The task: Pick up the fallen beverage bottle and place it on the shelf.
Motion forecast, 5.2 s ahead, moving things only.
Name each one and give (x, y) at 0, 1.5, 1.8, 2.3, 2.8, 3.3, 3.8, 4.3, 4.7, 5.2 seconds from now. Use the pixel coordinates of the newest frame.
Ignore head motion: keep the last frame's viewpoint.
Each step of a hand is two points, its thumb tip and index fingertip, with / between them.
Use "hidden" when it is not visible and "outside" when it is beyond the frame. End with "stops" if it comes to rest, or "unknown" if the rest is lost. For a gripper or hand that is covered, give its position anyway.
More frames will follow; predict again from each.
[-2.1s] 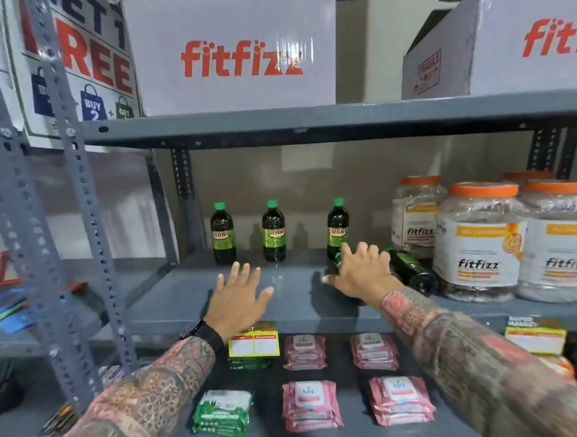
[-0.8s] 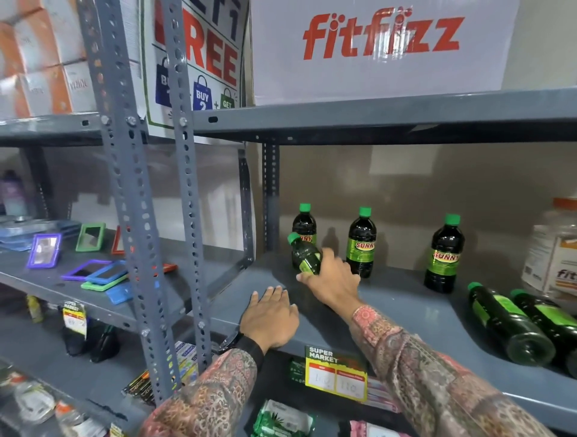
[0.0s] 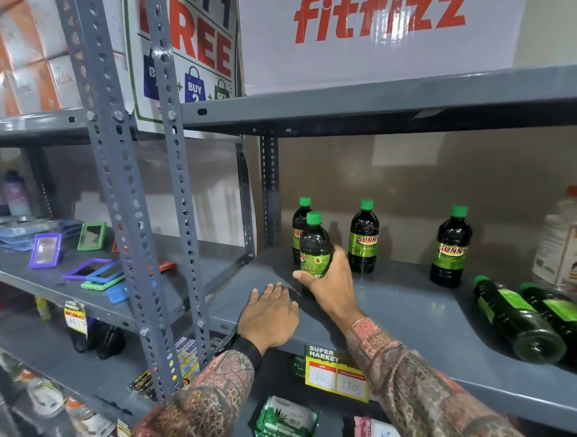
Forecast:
dark Sunny bottle with green cap: (514, 318) hidden (511, 319) (406, 275) (387, 268) (380, 265) (374, 264) stops
dark Sunny bottle with green cap: (555, 317) (555, 317) (555, 317) (555, 317) (555, 317) (555, 317) (555, 317) (555, 317) (555, 317) (506, 306)
left hand: (293, 300)/(285, 284) (308, 307)/(298, 289) stops
right hand: (298, 275)/(327, 249) (455, 300)/(490, 283) (484, 313)/(506, 300) (398, 289)/(430, 251) (365, 289)/(402, 266) (371, 293)/(394, 271) (374, 295)/(388, 273) (367, 292)/(386, 280) (496, 304)/(515, 282) (499, 310)/(511, 296)

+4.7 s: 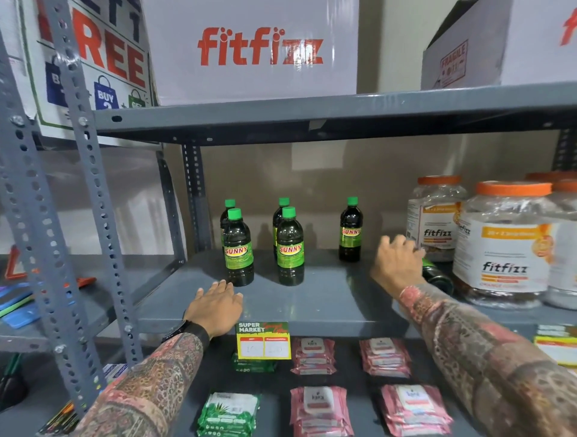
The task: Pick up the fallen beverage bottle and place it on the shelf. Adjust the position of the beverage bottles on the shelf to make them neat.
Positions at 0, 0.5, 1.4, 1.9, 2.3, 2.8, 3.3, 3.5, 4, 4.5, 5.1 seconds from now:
dark Sunny bottle with green cap: (433, 276) (391, 269) (357, 244) (352, 244) stops
left hand: (238, 293)/(228, 280) (237, 292)/(229, 279) (239, 293)/(229, 279) (239, 292)/(229, 279) (238, 292)/(230, 279) (239, 293)/(229, 279) (238, 293)/(229, 279) (239, 292)/(229, 279) (229, 259)/(208, 247) (242, 257)/(240, 244) (236, 265)/(235, 248)
right hand: (377, 265)/(388, 247) (379, 269)/(386, 258) (347, 258)/(366, 235) (335, 257)/(363, 240) (334, 258)/(365, 243) (338, 260)/(363, 244) (342, 262)/(357, 245) (340, 258)/(361, 240) (241, 292)/(242, 256) (227, 281)/(244, 251) (218, 292)/(239, 252)

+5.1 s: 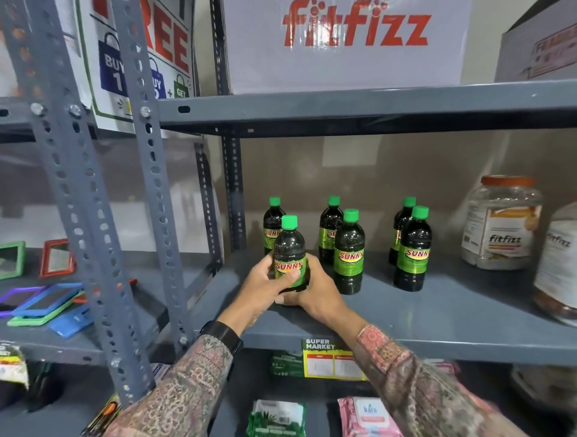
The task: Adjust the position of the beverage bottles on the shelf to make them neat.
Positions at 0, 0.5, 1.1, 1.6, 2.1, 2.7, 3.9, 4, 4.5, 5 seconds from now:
dark Sunny bottle with green cap: (289, 259) (290, 262) (290, 262) (290, 262) (290, 262) (290, 262) (290, 261) (289, 260) (270, 260) (274, 262)
dark Sunny bottle with green cap: (414, 250) (414, 250) (414, 250) (414, 250) (417, 247) (428, 258) stops
left hand: (299, 275)/(295, 255) (362, 278)/(338, 249) (364, 266)/(355, 247) (370, 275)/(353, 247) (446, 258)/(391, 227) (445, 273)/(432, 251) (290, 276)/(277, 248) (289, 275)/(279, 247) (265, 271)/(263, 249) (263, 266)/(268, 253)
right hand: (277, 303)/(295, 258) (353, 302)/(370, 260) (342, 295)/(352, 261) (361, 307)/(369, 260) (418, 293)/(427, 255) (426, 299)/(426, 266) (288, 301)/(305, 254) (286, 300)/(300, 257) (263, 294)/(277, 257) (280, 272)/(281, 257)

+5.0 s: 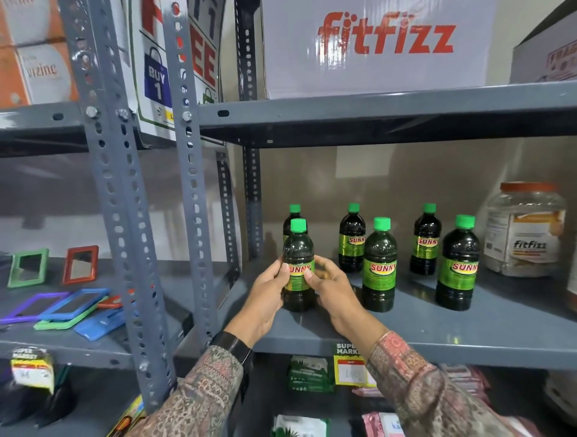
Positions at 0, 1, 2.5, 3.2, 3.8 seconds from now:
dark Sunny bottle with green cap: (459, 262) (459, 262) (459, 262) (476, 264) (477, 267)
left hand: (289, 269)/(292, 257) (366, 263)/(363, 250) (413, 285)/(421, 281) (478, 268)/(491, 256) (479, 271)/(489, 256)
right hand: (305, 276)/(305, 261) (409, 268)/(413, 256) (474, 279)/(476, 276) (485, 268)/(478, 259) (489, 271)/(479, 262)

